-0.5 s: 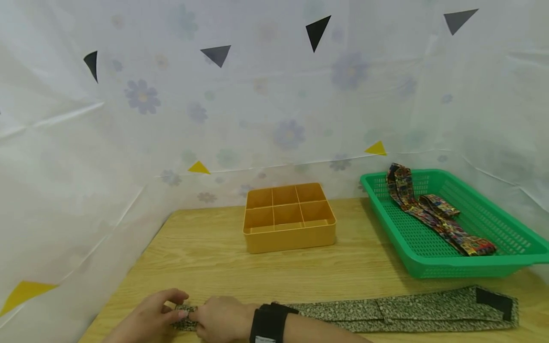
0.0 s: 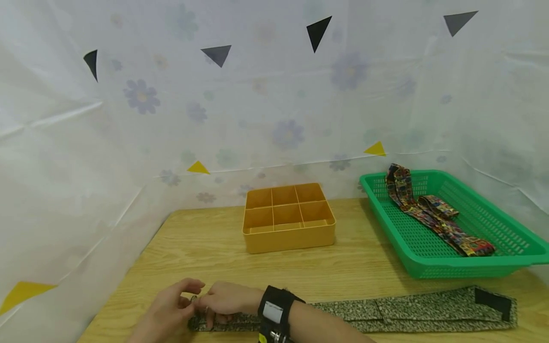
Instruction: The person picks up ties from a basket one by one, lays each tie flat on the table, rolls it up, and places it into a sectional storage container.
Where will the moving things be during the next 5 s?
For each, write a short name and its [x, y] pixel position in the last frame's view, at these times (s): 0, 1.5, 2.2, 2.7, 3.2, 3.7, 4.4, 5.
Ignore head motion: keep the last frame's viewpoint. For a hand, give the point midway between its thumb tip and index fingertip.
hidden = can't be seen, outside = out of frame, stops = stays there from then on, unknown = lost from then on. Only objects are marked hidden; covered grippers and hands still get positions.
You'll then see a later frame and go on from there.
green floral patterned tie: [352, 314] [356, 314] [361, 314] [362, 314] [363, 313] [365, 313] [369, 313] [372, 313]
left hand: [203, 296] [207, 312] [223, 305] [225, 313] [223, 313] [227, 311] [238, 314] [239, 316]
right hand: [199, 313] [213, 314] [210, 312] [214, 306] [218, 310] [224, 309] [226, 314] [235, 309]

